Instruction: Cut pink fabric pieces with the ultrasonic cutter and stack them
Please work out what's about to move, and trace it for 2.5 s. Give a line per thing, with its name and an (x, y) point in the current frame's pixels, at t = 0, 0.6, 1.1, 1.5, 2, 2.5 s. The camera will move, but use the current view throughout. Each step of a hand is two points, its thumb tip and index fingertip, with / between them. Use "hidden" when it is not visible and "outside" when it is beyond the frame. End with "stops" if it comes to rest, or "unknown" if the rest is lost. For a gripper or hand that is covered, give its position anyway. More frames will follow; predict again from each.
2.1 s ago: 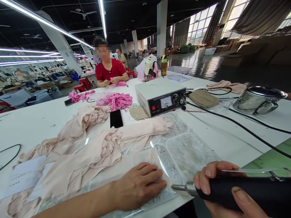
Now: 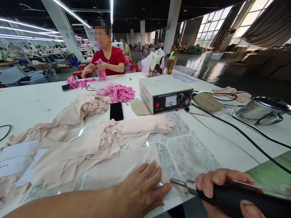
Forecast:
black handheld ultrasonic cutter: (241, 199) (232, 190) (222, 180) (222, 164) (228, 162) (244, 184)
right hand: (248, 198)/(233, 181) (229, 185)/(221, 175) (217, 173)/(213, 166) (192, 152)/(191, 150) (192, 149)/(191, 146) (220, 171)/(212, 164)

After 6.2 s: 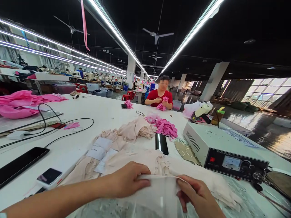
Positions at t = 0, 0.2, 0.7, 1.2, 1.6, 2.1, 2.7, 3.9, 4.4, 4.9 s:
pale pink fabric piece: (152, 195) (142, 167) (145, 177) hidden hidden hidden hidden hidden hidden hidden
pale pink fabric piece: hidden hidden hidden (190, 182) (191, 180) (191, 180) outside outside outside outside
left hand: (149, 183)/(147, 183) (134, 156)/(130, 163) (159, 165)/(160, 164) (184, 172)/(182, 168) (184, 173)/(183, 168) (187, 170)/(184, 169) outside outside outside outside
right hand: (173, 171)/(175, 188) (157, 152)/(158, 162) (196, 158)/(196, 155) (218, 197)/(213, 192) (213, 200)/(206, 189) (210, 193)/(207, 179) outside unknown

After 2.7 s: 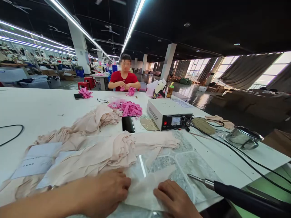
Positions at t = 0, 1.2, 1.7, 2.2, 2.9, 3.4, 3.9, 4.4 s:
black handheld ultrasonic cutter: (246, 197) (246, 197) (235, 184) (231, 179) (225, 171) (223, 167) (219, 166) (214, 163)
pale pink fabric piece: (142, 193) (159, 185) (160, 189) stops
left hand: (117, 201)/(115, 208) (168, 181)/(174, 176) (168, 181)/(174, 178) (168, 180)/(174, 179) stops

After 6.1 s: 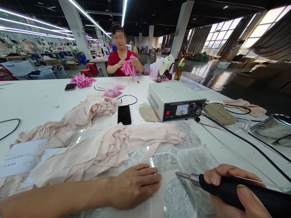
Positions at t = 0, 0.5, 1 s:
black handheld ultrasonic cutter: (243, 193) (237, 190) (241, 190)
pale pink fabric piece: (148, 206) (148, 206) (151, 212)
left hand: (154, 192)/(159, 189) (152, 194)/(156, 191) (154, 204)/(155, 198)

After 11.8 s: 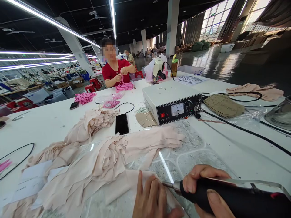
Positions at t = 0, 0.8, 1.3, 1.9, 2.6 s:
black handheld ultrasonic cutter: (230, 196) (231, 194) (229, 194) (224, 196) (222, 198)
left hand: (185, 213)/(165, 186) (181, 211)/(163, 189) (181, 211)/(164, 188) (182, 214)/(164, 188) (178, 213)/(164, 187)
right hand: (205, 183)/(204, 180) (204, 179)/(204, 177) (208, 182)/(207, 178) (212, 188)/(209, 182) (202, 185)/(201, 182)

